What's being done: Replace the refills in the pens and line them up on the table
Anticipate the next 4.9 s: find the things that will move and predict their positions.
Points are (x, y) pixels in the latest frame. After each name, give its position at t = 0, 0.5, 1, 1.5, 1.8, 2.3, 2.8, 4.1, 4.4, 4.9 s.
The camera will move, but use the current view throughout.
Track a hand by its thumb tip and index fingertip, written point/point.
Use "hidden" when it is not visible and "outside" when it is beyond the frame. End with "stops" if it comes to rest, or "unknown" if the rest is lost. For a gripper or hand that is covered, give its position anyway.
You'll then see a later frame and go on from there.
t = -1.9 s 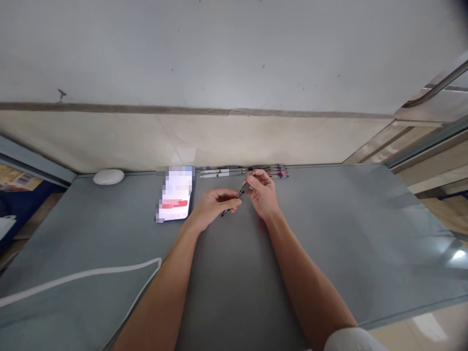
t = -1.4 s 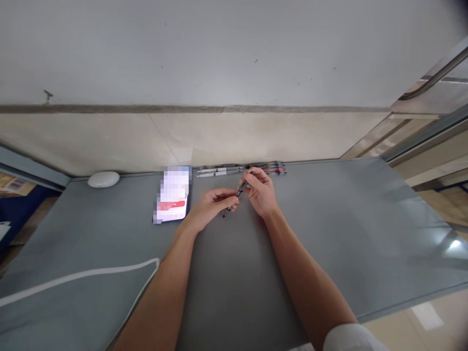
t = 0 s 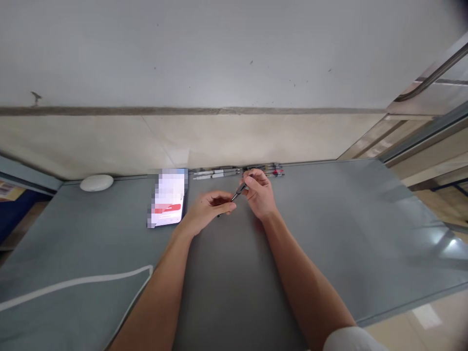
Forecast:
clear pen barrel: (226, 207) (228, 208) (228, 207) (230, 205) (230, 208) (231, 207) (230, 209) (230, 213) (229, 216) (226, 215)
dark pen grip section: (241, 188) (242, 189) (243, 188) (244, 188) (244, 187) (243, 187) (242, 187) (242, 187) (246, 183) (255, 168)
left hand: (236, 205)/(235, 202) (235, 203)/(237, 203) (236, 202)/(237, 209) (238, 202)/(238, 208) (239, 204)/(239, 203) (239, 203)/(240, 204) (238, 200)/(237, 211) (237, 204)/(239, 208) (236, 203)/(240, 198) (232, 205)/(236, 201)
right hand: (246, 179)/(251, 177) (246, 180)/(251, 177) (248, 181)/(250, 177) (248, 180)/(251, 176) (248, 179)/(252, 175) (249, 178)/(251, 176) (247, 177)/(249, 174) (246, 176)/(246, 172) (252, 173)/(253, 169) (263, 158)/(266, 157)

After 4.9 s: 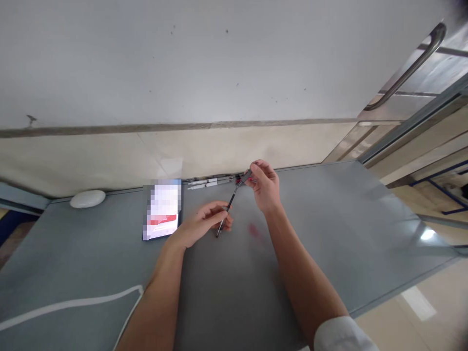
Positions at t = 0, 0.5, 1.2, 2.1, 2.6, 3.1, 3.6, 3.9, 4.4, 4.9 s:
clear pen barrel: (222, 222) (216, 216) (215, 215) (224, 220) (226, 221) (225, 217) (221, 208) stops
dark pen grip section: (246, 176) (237, 179) (224, 188) (229, 188) stops
black ink refill: (230, 202) (215, 195) (216, 194) (234, 201) (238, 204) (257, 193) (247, 206) stops
left hand: (227, 212)/(231, 208) (218, 204)/(220, 200) (217, 203)/(220, 198) (234, 211)/(233, 204) (236, 213)/(237, 205) (229, 207)/(231, 201) (221, 201)/(221, 192) (220, 201)/(219, 192) (224, 201)/(221, 191) (225, 200)/(221, 191)
right hand: (253, 167)/(256, 165) (231, 182)/(228, 179) (228, 188)/(222, 189) (242, 198)/(247, 191) (244, 196)/(249, 190) (266, 181)/(267, 178) (249, 193)/(244, 191) (247, 193)/(242, 190) (249, 193)/(244, 191) (250, 193)/(246, 192)

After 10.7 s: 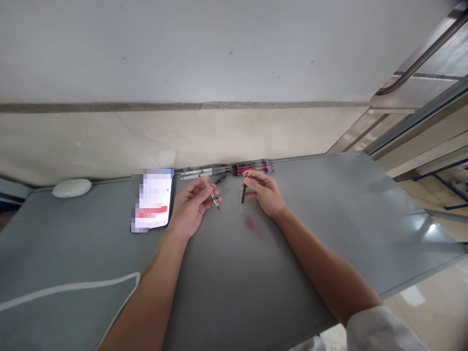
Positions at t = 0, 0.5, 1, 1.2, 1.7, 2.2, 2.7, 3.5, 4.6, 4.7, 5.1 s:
clear pen barrel: (212, 194) (212, 197) (211, 195) (211, 194) (213, 194) (213, 196) (213, 194) (215, 192) (224, 202) stops
black ink refill: (244, 194) (243, 195) (241, 198) (240, 198) (240, 198) (242, 192) (243, 191) (241, 192) (250, 179) (253, 178) (246, 182)
left hand: (213, 189)/(209, 180) (211, 189)/(210, 180) (211, 189)/(210, 179) (212, 189)/(212, 178) (213, 189)/(214, 180) (211, 189)/(212, 179) (213, 190)/(213, 179) (215, 188)/(211, 176) (235, 200)/(236, 189) (235, 201)/(237, 190) (235, 204)/(239, 194)
right hand: (247, 180)/(244, 177) (247, 180)/(243, 176) (245, 183)/(238, 179) (243, 184)/(237, 180) (243, 184)/(238, 180) (248, 180)/(244, 175) (249, 178)/(244, 173) (248, 178)/(244, 174) (262, 168)/(262, 165) (265, 166)/(265, 164) (258, 170)/(258, 169)

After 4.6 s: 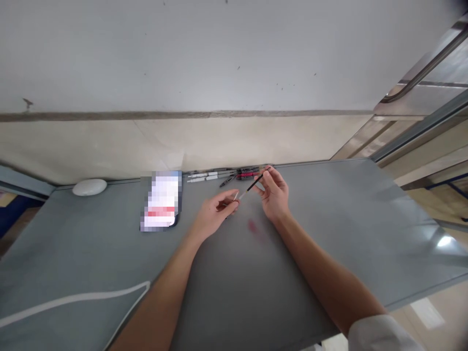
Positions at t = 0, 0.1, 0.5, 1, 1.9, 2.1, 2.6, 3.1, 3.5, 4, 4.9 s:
clear pen barrel: (228, 205) (228, 206) (229, 207) (228, 209) (210, 198) (207, 197) (207, 196) (211, 199) (213, 201) (218, 203) (214, 201)
dark pen grip section: (227, 181) (227, 181) (227, 181) (227, 181) (227, 181) (224, 182) (222, 182) (232, 182) (243, 191) (244, 191) (252, 176)
black ink refill: (254, 183) (256, 182) (250, 186) (240, 195) (211, 179) (208, 178) (206, 177) (209, 179) (210, 182) (221, 185) (229, 191)
left hand: (238, 203)/(240, 193) (238, 204)/(240, 194) (238, 207)/(242, 197) (238, 206)/(241, 203) (213, 193)/(216, 188) (210, 191)/(214, 187) (209, 190)/(212, 186) (213, 192)/(215, 187) (215, 195)/(214, 181) (223, 194)/(224, 186) (224, 203)/(231, 194)
right hand: (265, 173)/(266, 170) (268, 171)/(268, 169) (262, 175)/(262, 173) (248, 185)/(250, 182) (235, 183)/(224, 181) (231, 180)/(221, 181) (228, 181)/(223, 185) (232, 181)/(231, 173) (246, 190)/(246, 181) (245, 189)/(246, 181) (259, 171)/(266, 168)

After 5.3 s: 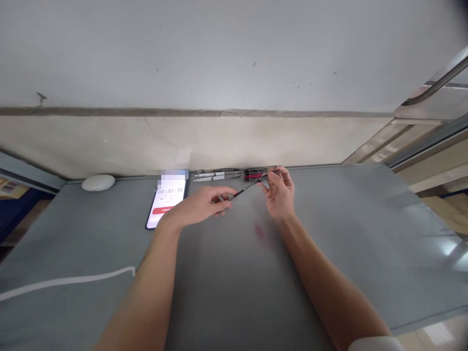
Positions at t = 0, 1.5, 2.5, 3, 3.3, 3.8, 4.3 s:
clear pen barrel: (222, 204) (231, 205) (236, 214) (231, 206) (235, 206) (234, 212) (231, 206)
dark pen grip section: (263, 178) (250, 188) (256, 193) (250, 190) (252, 189) (252, 194) (251, 189)
left hand: (233, 204)/(240, 197) (243, 201)/(242, 209) (251, 207)/(247, 221) (244, 204)/(243, 208) (245, 203)/(244, 210) (244, 206)/(245, 218) (242, 204)/(243, 206)
right hand: (270, 174)/(277, 172) (254, 183)/(261, 179) (262, 184)/(266, 181) (255, 180)/(261, 180) (257, 178)/(264, 178) (260, 184)/(263, 181) (259, 180)/(263, 180)

